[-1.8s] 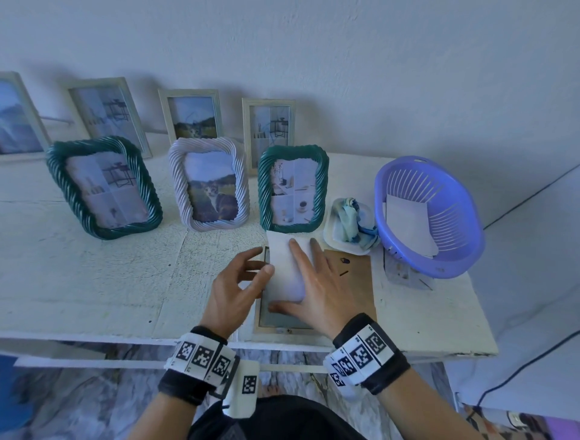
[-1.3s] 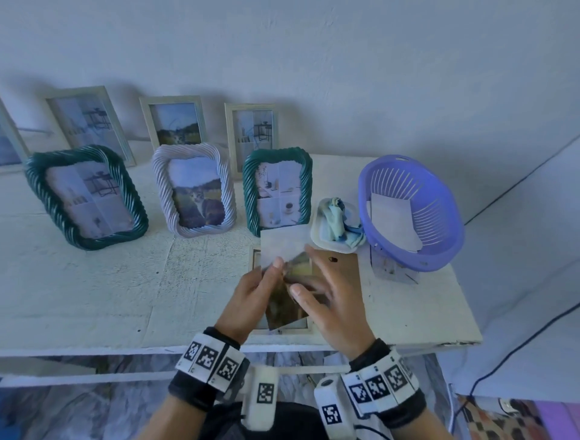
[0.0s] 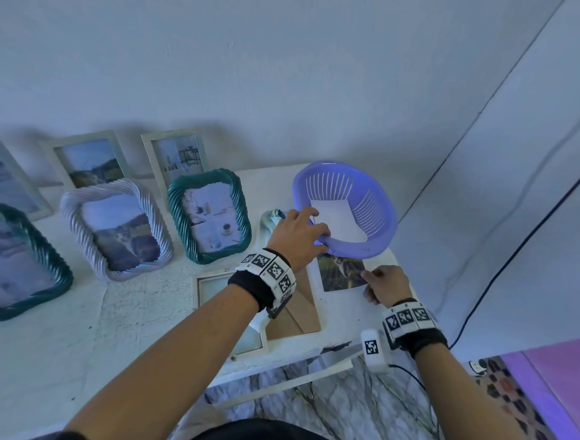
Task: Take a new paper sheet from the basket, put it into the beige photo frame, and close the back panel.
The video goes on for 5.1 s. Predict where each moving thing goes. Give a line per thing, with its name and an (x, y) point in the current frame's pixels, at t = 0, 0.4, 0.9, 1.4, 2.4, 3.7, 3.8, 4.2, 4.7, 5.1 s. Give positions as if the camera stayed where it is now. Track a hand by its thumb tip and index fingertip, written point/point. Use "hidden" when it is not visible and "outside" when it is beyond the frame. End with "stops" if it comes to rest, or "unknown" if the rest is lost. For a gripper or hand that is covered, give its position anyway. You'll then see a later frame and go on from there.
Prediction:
cat photo sheet with white back: (339, 220) (339, 220) (337, 224) (332, 227) (278, 239) (214, 318) (213, 318) (207, 321) (197, 331) (168, 346)
left hand: (326, 245)/(326, 232) (327, 255)/(324, 240) (326, 257)/(325, 242) (329, 257)/(327, 244) (251, 243)/(253, 246) (193, 329)/(194, 309) stops
right hand: (364, 271)/(370, 291) (385, 256)/(394, 276) (328, 204)/(333, 192) (335, 228)/(330, 197) (291, 196)/(281, 189) (246, 303)/(251, 284) (244, 304)/(252, 286) (253, 314)/(251, 284) (252, 321)/(254, 291) (299, 318)/(297, 299)

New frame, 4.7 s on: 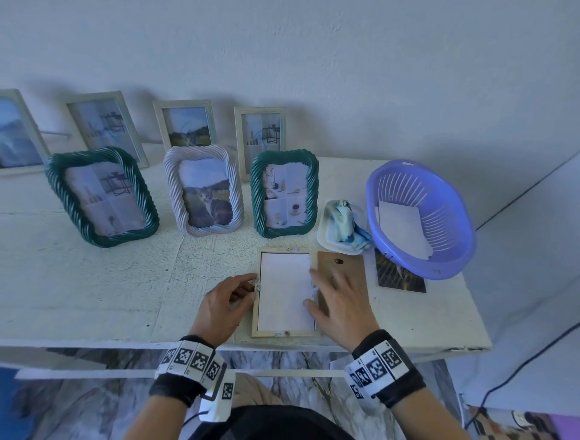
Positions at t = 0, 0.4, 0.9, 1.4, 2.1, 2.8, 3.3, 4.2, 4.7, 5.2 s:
brown frame back panel: (345, 283) (347, 296) (290, 293) (280, 293) stops
cat photo sheet with white back: (285, 291) (268, 297) (268, 297) hidden hidden hidden hidden hidden hidden hidden
left hand: (253, 296)/(256, 277) (253, 296)/(256, 277) (253, 297)/(255, 277) (252, 297)/(255, 276) (253, 296)/(257, 275) (262, 289)/(267, 285) (260, 290)/(263, 285) stops
right hand: (307, 301)/(311, 274) (352, 311)/(351, 292) (290, 301)/(295, 293) (287, 303)/(289, 295) (308, 294)/(317, 287) (306, 289)/(318, 287) (299, 263)/(294, 245) (298, 275)/(288, 252) (269, 335)/(295, 271) (275, 319)/(293, 276)

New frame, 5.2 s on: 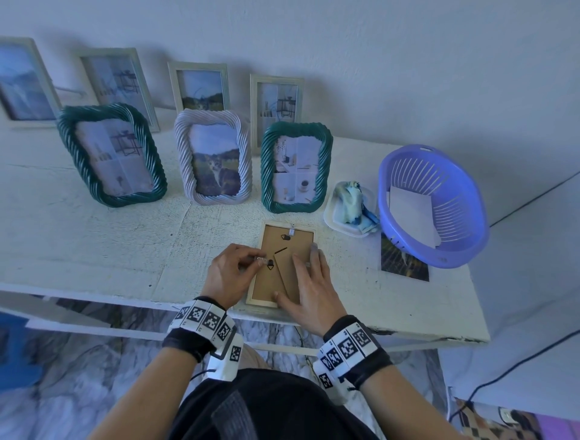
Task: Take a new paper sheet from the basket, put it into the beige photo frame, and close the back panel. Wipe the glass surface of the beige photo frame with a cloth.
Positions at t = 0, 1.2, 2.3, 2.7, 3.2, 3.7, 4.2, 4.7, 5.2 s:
beige photo frame: (282, 266) (340, 262) (273, 252) (286, 251) (292, 254) (287, 251) (292, 257) (295, 263) (288, 262)
cat photo sheet with white back: hidden (337, 262) (273, 251) (285, 251) (291, 254) (286, 251) (291, 257) (294, 263) (288, 261)
blue-green cloth: (353, 207) (353, 207) (345, 193) (312, 218) (302, 218) (290, 241) (290, 249) (302, 226) (302, 231)
left hand: (262, 261)/(264, 254) (301, 243)/(302, 235) (244, 228)/(241, 207) (260, 223)/(255, 196) (264, 227)/(256, 199) (259, 223)/(252, 195) (263, 230)/(256, 202) (265, 235)/(257, 207) (260, 232)/(254, 207)
right hand: (274, 292)/(296, 252) (363, 249)/(361, 235) (350, 207)/(346, 192) (311, 235)/(307, 213) (311, 236)/(300, 222) (299, 257)/(287, 246) (301, 265)/(289, 255) (312, 241)/(299, 234) (319, 250)/(306, 242)

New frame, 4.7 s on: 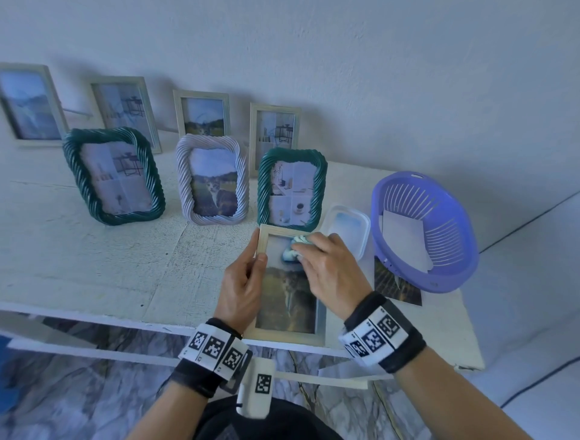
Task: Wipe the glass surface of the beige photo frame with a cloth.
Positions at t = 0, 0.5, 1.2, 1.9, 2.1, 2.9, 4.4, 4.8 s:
beige photo frame: (288, 285) (282, 283) (274, 278) (283, 278) (283, 275) (290, 279) (280, 280) (276, 277)
cat photo sheet with white back: (287, 285) (282, 282) (274, 276) (282, 278) (283, 274) (290, 278) (280, 280) (276, 276)
blue-green cloth: (295, 249) (295, 254) (281, 302) (292, 278) (291, 277) (293, 243) (295, 246) (279, 297)
left hand: (260, 256)/(253, 229) (255, 253)/(250, 228) (249, 250)/(244, 226) (255, 249)/(249, 226) (257, 245)/(252, 223) (262, 247)/(258, 224) (253, 248)/(249, 227) (248, 249)/(244, 226)
right hand: (306, 263)/(294, 256) (312, 272)/(300, 264) (292, 319)/(278, 304) (302, 297)/(289, 284) (298, 295)/(285, 284) (307, 253)/(296, 258) (312, 260)/(302, 260) (288, 312)/(277, 303)

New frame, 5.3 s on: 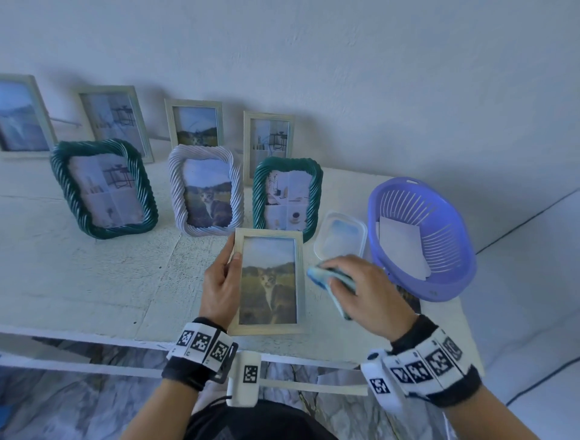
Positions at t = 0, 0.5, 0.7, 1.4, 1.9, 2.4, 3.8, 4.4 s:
beige photo frame: (267, 281) (267, 283) (266, 283) (285, 287) (277, 277) (285, 271) (356, 118) (341, 150)
cat photo sheet with white back: (267, 281) (267, 283) (265, 283) (280, 286) (280, 279) (281, 271) (361, 103) (344, 138)
blue-green cloth: (330, 283) (335, 227) (336, 230) (339, 239) stops
left hand: (237, 254)/(235, 232) (236, 255)/(234, 232) (237, 253)/(234, 230) (295, 269)/(266, 237) (285, 249)/(295, 258) (287, 238)/(281, 228) (347, 89)/(344, 111) (334, 128)/(332, 146)
right hand: (329, 279)/(319, 270) (332, 243)/(337, 220) (332, 242)/(333, 223) (311, 281)/(297, 268) (285, 291)/(290, 275) (323, 255)/(298, 270) (381, 111)/(383, 110) (362, 145)/(362, 143)

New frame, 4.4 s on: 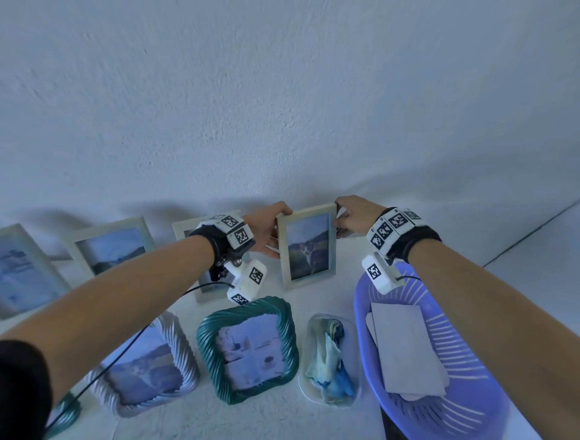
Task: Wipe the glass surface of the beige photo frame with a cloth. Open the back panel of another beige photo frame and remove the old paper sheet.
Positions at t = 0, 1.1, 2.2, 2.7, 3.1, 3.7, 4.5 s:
cat photo sheet with white back: (307, 245) hidden hidden (307, 260) stops
beige photo frame: (205, 263) (212, 260) (231, 391) outside outside outside outside
left hand: (293, 216)/(296, 235) (186, 237)/(178, 224) (173, 246)/(197, 249) outside/(212, 373) outside/(225, 423) outside outside
right hand: (332, 224)/(331, 220) (242, 215)/(238, 202) (300, 317)/(279, 268) (302, 433)/(289, 425) outside outside outside

